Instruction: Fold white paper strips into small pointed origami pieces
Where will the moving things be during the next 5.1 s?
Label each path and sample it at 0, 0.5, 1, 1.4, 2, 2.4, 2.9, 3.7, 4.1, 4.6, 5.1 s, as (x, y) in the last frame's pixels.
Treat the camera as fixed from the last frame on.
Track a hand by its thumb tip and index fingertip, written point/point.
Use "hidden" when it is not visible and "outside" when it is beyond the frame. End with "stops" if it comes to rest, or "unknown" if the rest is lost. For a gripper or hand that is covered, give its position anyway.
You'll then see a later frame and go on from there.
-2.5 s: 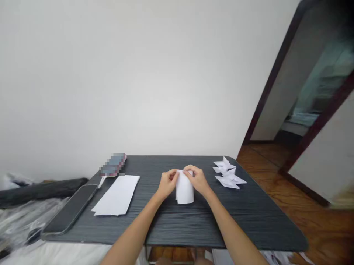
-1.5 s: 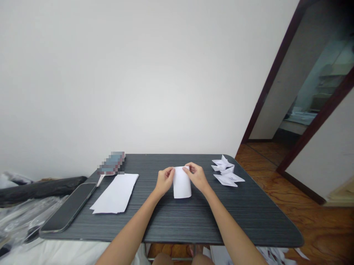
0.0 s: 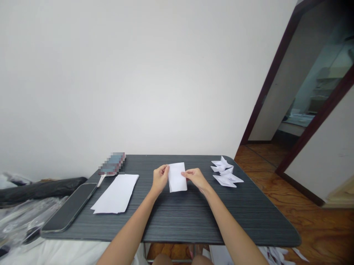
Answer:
white folded paper sheet: (178, 177) (172, 172) (180, 164) (180, 177) (180, 175) (181, 168) (181, 176) (182, 174) (182, 173) (186, 186) (185, 186)
left hand: (170, 167)/(172, 169) (162, 164)/(165, 165) (167, 166)/(167, 159) (177, 173)/(180, 173) (175, 174)/(179, 171) (174, 168)/(176, 167) (172, 170)/(175, 168) (175, 171)/(179, 176) (176, 171)/(179, 177) (182, 182)/(181, 190) (182, 182)/(180, 189)
right hand: (182, 173)/(181, 177) (181, 177)/(180, 180) (193, 165)/(190, 165) (184, 173)/(179, 172) (186, 171)/(182, 172) (184, 170)/(180, 170) (186, 171)/(182, 169) (190, 171)/(185, 170) (190, 171)/(184, 170) (183, 175)/(179, 176) (183, 174)/(181, 178)

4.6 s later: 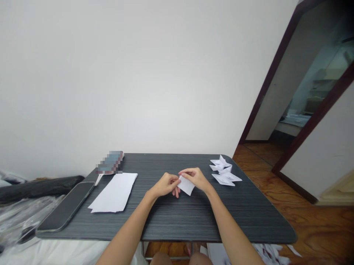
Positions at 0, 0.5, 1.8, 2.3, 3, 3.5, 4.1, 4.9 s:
white folded paper sheet: (186, 185) (185, 184) (187, 173) (183, 174) (184, 173) (184, 178) (183, 178) (180, 173)
left hand: (182, 181)/(181, 189) (182, 180)/(180, 188) (178, 174)/(182, 167) (177, 172)/(178, 172) (176, 171)/(178, 169) (179, 174)/(180, 169) (181, 177)/(180, 166) (175, 172)/(178, 178)
right hand: (183, 174)/(179, 174) (183, 173)/(181, 177) (190, 167)/(187, 165) (187, 170)/(184, 167) (186, 169)/(188, 172) (184, 171)/(188, 173) (183, 177)/(183, 162) (184, 174)/(180, 174)

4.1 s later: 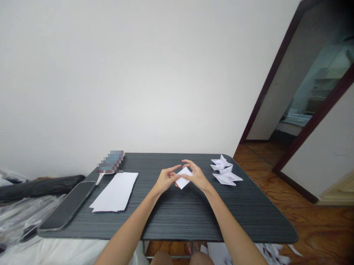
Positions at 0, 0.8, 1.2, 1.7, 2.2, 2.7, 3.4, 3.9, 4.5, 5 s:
white folded paper sheet: (184, 177) (181, 173) (183, 176) (183, 178) (184, 180) (184, 180) (183, 176) (183, 177) (184, 181) (183, 188)
left hand: (181, 176)/(181, 166) (176, 171)/(179, 177) (178, 172)/(179, 175) (174, 168)/(178, 173) (177, 173)/(179, 177) (179, 176)/(180, 179) (176, 171)/(179, 169) (177, 171)/(177, 172) (178, 173)/(177, 175) (182, 187)/(183, 183)
right hand: (183, 176)/(183, 161) (185, 174)/(181, 173) (183, 174)/(179, 173) (185, 175)/(180, 173) (185, 177)/(180, 179) (183, 176)/(181, 176) (184, 172)/(182, 171) (182, 176)/(181, 173) (181, 176)/(180, 178) (182, 180)/(181, 180)

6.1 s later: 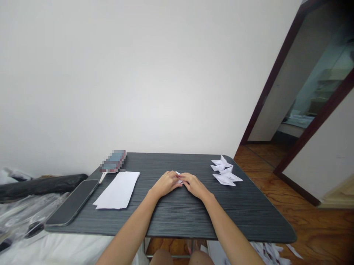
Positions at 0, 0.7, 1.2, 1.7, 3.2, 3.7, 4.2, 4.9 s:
left hand: (182, 185)/(182, 181) (177, 180)/(176, 182) (173, 176)/(173, 178) (171, 176)/(174, 174) (176, 176)/(175, 171) (176, 177)/(178, 178) (173, 175)/(176, 174) (176, 179)/(184, 180)
right hand: (183, 182)/(177, 180) (184, 179)/(181, 181) (185, 177)/(185, 180) (187, 179)/(179, 177) (182, 177)/(183, 175) (186, 177)/(183, 178) (186, 176)/(183, 172) (186, 176)/(182, 178)

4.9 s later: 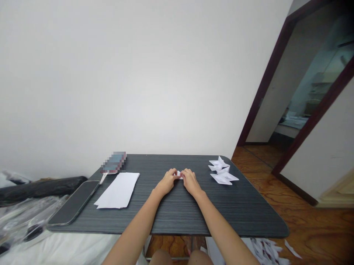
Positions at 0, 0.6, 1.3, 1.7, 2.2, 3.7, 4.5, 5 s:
left hand: (175, 178)/(183, 179) (172, 179)/(174, 180) (170, 175)/(172, 172) (171, 171)/(174, 172) (170, 171)/(172, 173) (169, 172)/(172, 171) (169, 173)/(170, 174) (168, 178)/(171, 181)

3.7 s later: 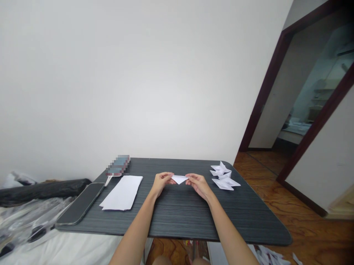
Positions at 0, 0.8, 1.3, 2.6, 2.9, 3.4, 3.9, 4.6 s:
white folded paper sheet: (179, 179) (180, 175) (179, 180) (182, 175) (183, 173) (181, 173) stops
left hand: (173, 175)/(175, 175) (172, 177)/(173, 177) (171, 181)/(173, 184) (179, 177)/(177, 180) (180, 175)/(180, 177) (177, 171)/(180, 169) stops
right hand: (189, 178)/(186, 176) (188, 177)/(188, 179) (190, 181)/(187, 184) (188, 177)/(190, 174) (183, 174)/(182, 177) (184, 172)/(181, 168) (184, 177)/(179, 173) (184, 174)/(181, 171)

